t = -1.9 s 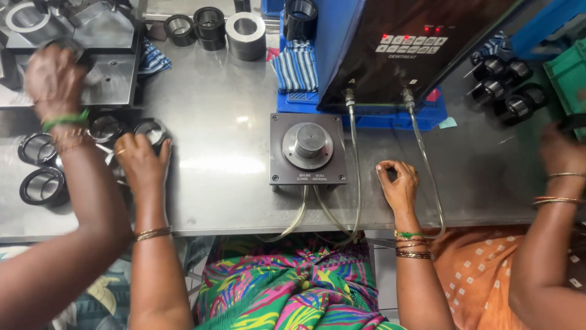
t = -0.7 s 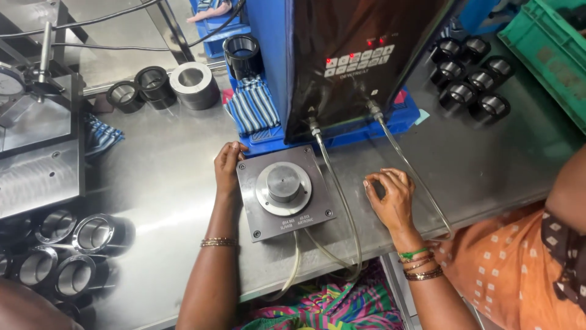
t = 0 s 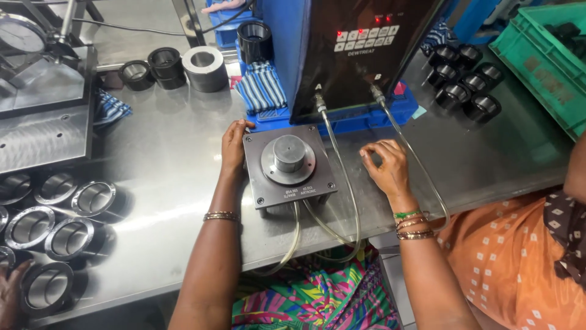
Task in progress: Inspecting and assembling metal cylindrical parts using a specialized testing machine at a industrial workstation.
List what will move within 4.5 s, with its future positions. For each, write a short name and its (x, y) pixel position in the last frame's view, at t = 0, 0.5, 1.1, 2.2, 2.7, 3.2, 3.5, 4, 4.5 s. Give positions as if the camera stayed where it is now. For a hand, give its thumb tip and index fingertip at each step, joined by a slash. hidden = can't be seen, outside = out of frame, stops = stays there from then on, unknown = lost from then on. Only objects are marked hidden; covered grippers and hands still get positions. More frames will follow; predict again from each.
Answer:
teal paper slip: (418, 112) (418, 112) (418, 112) (418, 112) (418, 112) (418, 112) (420, 107) (423, 96) (291, 141)
left hand: (240, 120)/(251, 128) (241, 119)/(250, 127) (241, 119)/(249, 126) (240, 120)/(248, 127) (240, 119)/(248, 126) (237, 109)/(251, 122) (241, 110)/(250, 123) (248, 103)/(244, 109) (295, 148)/(290, 149)
right hand: (363, 151)/(365, 151) (365, 154)/(369, 151) (368, 153)/(371, 151) (368, 153)/(371, 153) (374, 151)/(372, 158) (432, 97)/(432, 94) (411, 118)/(410, 104) (438, 97)/(437, 90) (329, 132)/(331, 125)

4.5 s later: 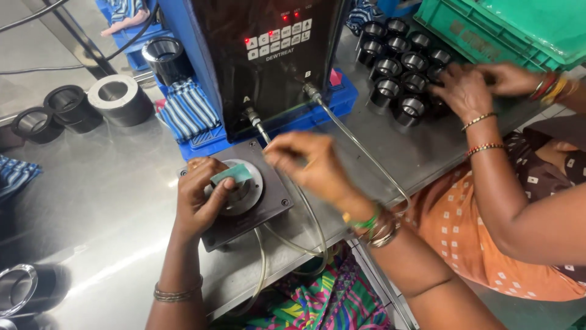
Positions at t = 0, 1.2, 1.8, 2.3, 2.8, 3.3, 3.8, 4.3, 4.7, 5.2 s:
teal paper slip: (231, 175) (229, 161) (228, 162) (231, 163) (219, 199) (245, 238) (240, 250) (266, 269) (260, 255) (261, 256)
clear plastic bag of paper slips: hidden (320, 58) (322, 44) (351, 31) (314, 188) (296, 227) (296, 232) (289, 244) (284, 244) (284, 254)
bunch of pink and teal paper slips: hidden hidden hidden (372, 47) (357, 216) (342, 248) (339, 249) (337, 250) (335, 252) (333, 255)
left hand: (237, 182)/(232, 182) (234, 167)/(229, 167) (232, 168)/(228, 168) (234, 169)/(228, 168) (220, 207)/(232, 203) (247, 244)/(237, 234) (235, 256)/(228, 243) (264, 268)/(264, 257) (259, 250)/(259, 242) (259, 250)/(255, 247)
right hand: (269, 157)/(270, 148) (315, 64)/(323, 55) (314, 44)/(320, 41) (368, 48)/(369, 36) (350, 215)/(355, 214) (332, 243)/(341, 239) (330, 248)/(337, 238) (328, 248)/(335, 239) (328, 250)/(334, 242) (324, 251)/(332, 244)

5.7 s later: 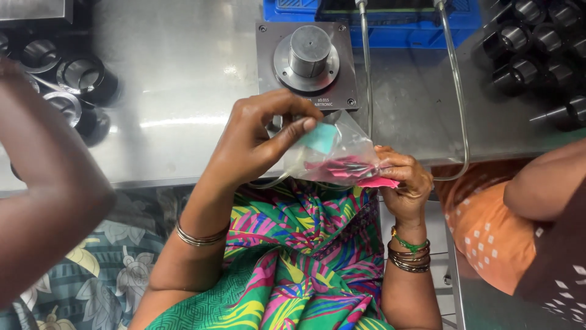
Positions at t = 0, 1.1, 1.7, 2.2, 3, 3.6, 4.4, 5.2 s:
teal paper slip: (318, 138) (336, 151) (330, 146) (326, 146) (326, 135) hidden hidden hidden
clear plastic bag of paper slips: (335, 152) (343, 152) (340, 157) (338, 149) (333, 145) (338, 154) (346, 141) (288, 165)
bunch of pink and teal paper slips: (377, 182) (376, 177) (375, 177) (372, 177) (370, 175) (375, 176) (389, 179) (391, 160)
left hand: (315, 126)/(317, 119) (327, 146)/(325, 140) (322, 153)/(314, 146) (318, 152)/(308, 146) (320, 133)/(305, 129) (332, 193)/(338, 156) (321, 158)/(317, 127) (268, 143)/(245, 161)
right hand: (372, 173)/(380, 172) (367, 171)/(377, 168) (364, 172)/(376, 168) (364, 173)/(374, 168) (363, 172)/(373, 169) (369, 172)/(378, 169) (379, 171)/(389, 170) (384, 161)/(390, 155)

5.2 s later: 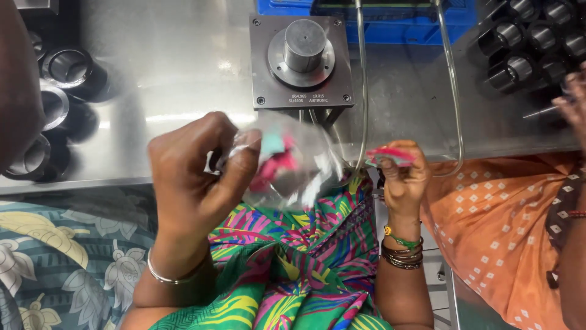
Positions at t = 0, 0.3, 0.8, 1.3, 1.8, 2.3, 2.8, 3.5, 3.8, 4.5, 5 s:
clear plastic bag of paper slips: (286, 163) (302, 156) (286, 152) (281, 153) (288, 152) (285, 152) (295, 156) (294, 160) (284, 158) (277, 165) (278, 161)
bunch of pink and teal paper slips: (390, 157) (359, 152) (322, 177) (320, 151) (317, 149) (310, 153) (298, 145) hidden hidden hidden hidden
left hand: (264, 141)/(240, 160) (294, 144)/(278, 150) (301, 148)/(285, 165) (323, 181)/(308, 180) (327, 178)/(308, 177) (317, 168)/(296, 175) (290, 152)/(284, 165) (268, 151)/(266, 159) (257, 137)/(253, 148) (280, 170)/(276, 149) (265, 171)/(270, 155)
right hand: (383, 158)/(389, 152) (364, 156)/(361, 137) (322, 177)/(338, 172) (323, 159)/(317, 147) (318, 156)/(320, 135) (327, 159)/(313, 142) (313, 156)/(312, 146) (311, 174)/(318, 170) (295, 181)/(318, 135) (283, 179)/(288, 135) (285, 180)/(286, 137)

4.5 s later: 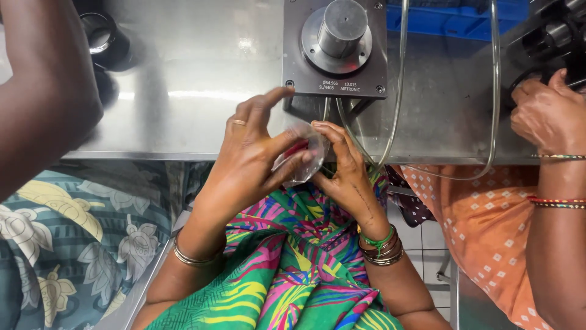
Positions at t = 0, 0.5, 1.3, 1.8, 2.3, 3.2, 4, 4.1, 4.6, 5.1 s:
clear plastic bag of paper slips: (302, 153) (301, 149) (304, 148) (288, 148) (310, 182) (338, 154) (348, 145) (349, 147) (338, 162) (342, 163)
left hand: (306, 159)/(304, 136) (288, 158)/(295, 142) (292, 157)/(299, 142) (267, 167)/(261, 150) (300, 177)/(284, 174) (333, 169)/(332, 147) (323, 147)/(309, 151) (325, 149)/(307, 155) (312, 139)/(321, 133) (330, 156)/(339, 146)
right hand: (304, 168)/(315, 123) (306, 170)/(313, 125) (306, 172)/(312, 128) (304, 169)/(313, 131) (320, 173)/(315, 162) (389, 148)/(396, 139) (379, 150)/(373, 142) (361, 153)/(355, 141) (372, 147)/(365, 139) (371, 155)/(362, 148)

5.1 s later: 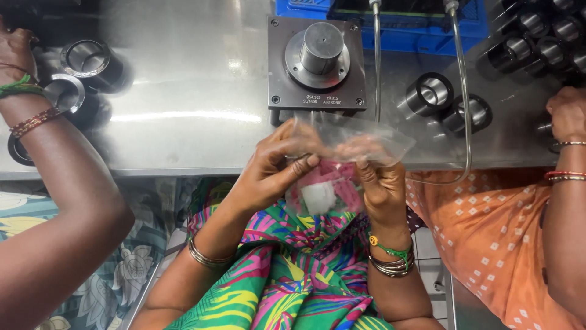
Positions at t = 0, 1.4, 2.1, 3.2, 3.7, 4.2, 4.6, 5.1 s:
clear plastic bag of paper slips: (330, 170) (339, 172) outside outside hidden hidden hidden hidden
black metal cylindrical bushing: (469, 115) (469, 115) (469, 115) (469, 115) (469, 115) (532, 102) (507, 100) (483, 107)
left hand: (318, 162)/(326, 153) (327, 176)/(327, 148) (303, 63)/(293, 37) (265, 73)/(274, 61) (289, 69)/(287, 64) outside outside outside/(288, 2)
right hand: (356, 161)/(348, 155) (378, 200)/(356, 153) outside outside outside (445, 129)/(518, 105) (434, 130)/(517, 104) (421, 133)/(472, 118)

